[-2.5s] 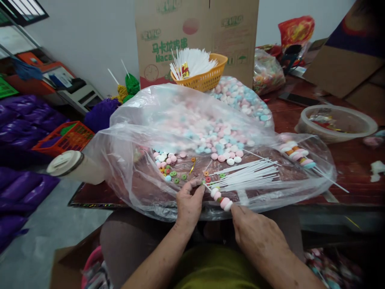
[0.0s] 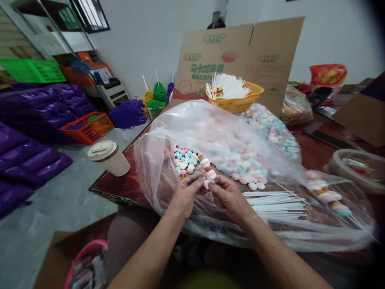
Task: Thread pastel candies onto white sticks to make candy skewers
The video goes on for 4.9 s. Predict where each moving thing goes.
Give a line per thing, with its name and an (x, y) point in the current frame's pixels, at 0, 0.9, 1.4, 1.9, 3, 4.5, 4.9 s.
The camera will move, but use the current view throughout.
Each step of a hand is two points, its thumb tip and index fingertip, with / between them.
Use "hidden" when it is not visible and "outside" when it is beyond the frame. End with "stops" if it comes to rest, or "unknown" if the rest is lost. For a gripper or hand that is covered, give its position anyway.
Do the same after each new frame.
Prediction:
pink and white candy skewer: (208, 169) (226, 210) (224, 211) (216, 209) (331, 197) (320, 202) (320, 202)
white skewer stick: hidden hidden hidden hidden hidden (249, 186) (241, 204)
pink macaron candy: (208, 184) (206, 193) (207, 193) (205, 195) (317, 185) hidden hidden
left hand: (205, 178)/(205, 177) (208, 198)/(206, 188) (207, 197)/(209, 190) (202, 194)/(205, 190) (233, 184)/(232, 183) (222, 189)/(217, 186) (223, 188)/(222, 189)
right hand: (211, 182)/(212, 187) (245, 229)/(237, 231) (245, 231)/(237, 232) (229, 226)/(224, 233) (344, 216)/(344, 224) (239, 189)/(239, 191) (226, 192)/(227, 195)

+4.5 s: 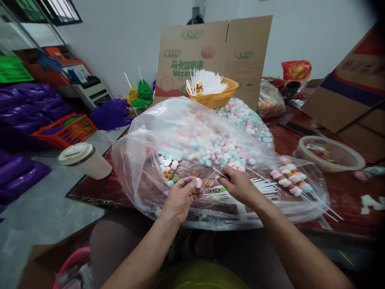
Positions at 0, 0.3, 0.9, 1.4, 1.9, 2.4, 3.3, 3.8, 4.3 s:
white skewer stick: (225, 176) (213, 193) (213, 195) (198, 187) (218, 189) (209, 222) (205, 200) (207, 204) (199, 198)
pink macaron candy: (198, 183) (198, 186) (187, 182) (186, 186) (184, 190) (187, 192) (190, 193) (188, 191) (192, 193)
left hand: (198, 180)/(195, 179) (197, 179)/(198, 181) (190, 181)/(189, 180) (191, 187)/(189, 185) (186, 191)/(183, 186) (192, 194)/(188, 189) (194, 196)/(192, 191) (191, 195)/(189, 187) (192, 200)/(194, 192)
right hand: (217, 179)/(217, 182) (200, 183)/(203, 186) (205, 176)/(204, 171) (187, 187)/(187, 186) (214, 187)/(212, 189) (230, 240)/(201, 213) (197, 190)/(192, 187) (210, 212)/(200, 198) (206, 212)/(199, 207)

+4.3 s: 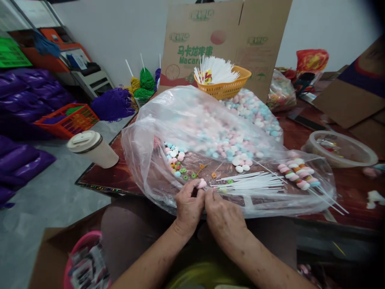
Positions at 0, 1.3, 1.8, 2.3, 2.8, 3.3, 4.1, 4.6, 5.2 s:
white skewer stick: (208, 189) (227, 192) (229, 187) (216, 189) (215, 195) (217, 190) (241, 161) (243, 166) (267, 168)
pink macaron candy: (202, 184) (224, 189) (227, 184) (214, 188) (213, 193) (215, 189) (240, 159) (240, 163) (265, 161)
orange candy ring: (202, 167) (202, 167) (204, 175) (208, 184) (207, 191) (209, 187) (235, 156) (232, 162) (264, 155)
left hand: (202, 191)/(203, 183) (214, 177)/(210, 178) (204, 166)/(206, 165) (202, 181)/(203, 179) (201, 185)/(203, 182) (205, 185)/(206, 182) (205, 176)/(202, 174) (212, 172)/(211, 175) (227, 170)/(234, 167)
right hand: (216, 202)/(208, 197) (232, 199)/(229, 202) (234, 191)/(231, 196) (222, 196)/(218, 199) (223, 203)/(219, 204) (225, 199)/(220, 202) (244, 167)/(243, 169) (238, 173)/(241, 175) (261, 174)/(260, 174)

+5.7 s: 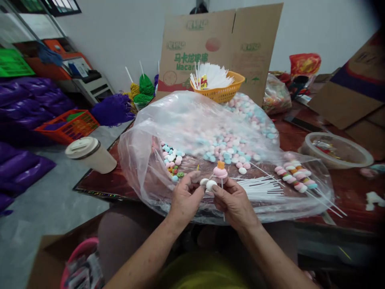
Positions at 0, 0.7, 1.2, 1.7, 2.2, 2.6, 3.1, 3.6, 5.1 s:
white skewer stick: (222, 181) (218, 183) (214, 200) (214, 200) (206, 192) (202, 200) (229, 186) (226, 198) (224, 199)
pink macaron candy: (221, 173) (216, 172) (213, 197) (212, 197) (205, 191) (200, 198) (230, 186) (228, 199) (228, 201)
orange candy ring: (221, 165) (215, 166) (205, 193) (205, 192) (201, 188) (195, 194) (226, 182) (224, 196) (224, 198)
white macaron candy: (208, 184) (204, 184) (196, 182) (197, 183) (198, 185) (192, 189) (222, 178) (219, 192) (218, 194)
left hand: (206, 186)/(202, 175) (206, 193)/(205, 180) (198, 185)/(195, 177) (198, 188)/(197, 178) (198, 192)/(198, 183) (193, 173)/(195, 178) (214, 174)/(213, 172) (211, 181)/(208, 182) (210, 187)/(211, 183)
right hand: (214, 186)/(214, 181) (211, 187)/(211, 184) (220, 209)/(213, 211) (220, 210)/(213, 208) (212, 202)/(206, 202) (208, 211)/(203, 215) (232, 196)/(227, 200) (235, 209)/(232, 214) (234, 210)/(228, 214)

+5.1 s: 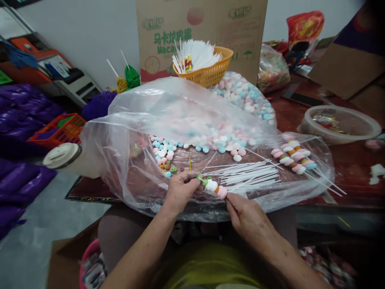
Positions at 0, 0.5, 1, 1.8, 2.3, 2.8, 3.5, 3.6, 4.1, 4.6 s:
white skewer stick: (218, 190) (215, 190) (215, 190) (207, 183) (201, 142) (191, 156) (186, 175) (196, 180) (195, 190) (192, 190)
pink macaron candy: (222, 193) (220, 192) (221, 192) (214, 185) (208, 172) (201, 157) (199, 173) (209, 179) (207, 191) (201, 191)
orange candy ring: (218, 189) (215, 189) (215, 189) (209, 182) (204, 168) (198, 153) (195, 169) (204, 175) (201, 188) (197, 188)
white macaron candy: (212, 186) (210, 185) (210, 185) (204, 178) (201, 164) (196, 147) (190, 164) (199, 170) (196, 184) (193, 184)
green candy ring: (205, 182) (204, 181) (204, 181) (201, 173) (197, 158) (193, 140) (184, 158) (193, 164) (190, 180) hidden
blue macaron candy: hidden hidden hidden hidden hidden (192, 171) (178, 178) (175, 175) (179, 176) (183, 179)
left hand: (202, 181)/(203, 177) (199, 178)/(198, 175) (196, 177)/(196, 174) (200, 171)/(197, 172) (199, 149)/(201, 148) (191, 168)/(191, 168) (185, 179)/(187, 173) (180, 176)/(182, 171) (181, 182)/(183, 172) (185, 185)/(187, 175)
right hand: (229, 201)/(223, 205) (228, 202)/(222, 205) (227, 201)/(222, 206) (219, 194)/(214, 199) (207, 150)/(203, 148) (197, 172)/(196, 168) (202, 188)/(203, 192) (208, 192)/(210, 200) (213, 202)/(210, 207) (206, 200)/(203, 208)

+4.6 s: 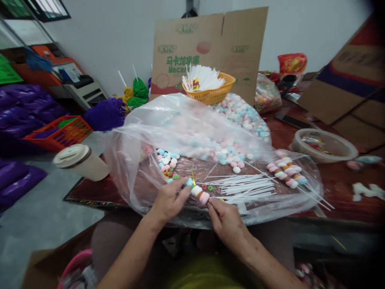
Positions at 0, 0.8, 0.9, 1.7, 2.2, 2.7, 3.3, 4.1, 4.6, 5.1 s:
white skewer stick: (200, 194) (277, 168) (280, 167) (298, 162) stops
white skewer stick: hidden hidden hidden (253, 163) (219, 175) (208, 188) (206, 195) (221, 209) (218, 196) (229, 194)
pink macaron candy: (204, 198) (283, 176) hidden hidden hidden hidden hidden hidden hidden hidden
white macaron candy: (196, 191) (274, 168) hidden hidden hidden hidden hidden hidden hidden hidden
blue macaron candy: (189, 184) (264, 160) (267, 160) (294, 156) stops
blue and pink macaron candy: hidden hidden hidden (189, 168) (195, 178) (194, 186) (191, 190) (193, 192) (211, 192) (225, 192)
left hand: (190, 190)/(192, 182) (214, 166)/(213, 163) (218, 165)/(217, 166) (191, 167)/(190, 164) (196, 180)/(194, 176) (198, 189)/(198, 180) (193, 193)/(191, 185) (193, 197)/(193, 190) (207, 197)/(208, 187) (203, 187)/(205, 189)
right hand: (209, 207)/(205, 215) (267, 192)/(257, 191) unknown

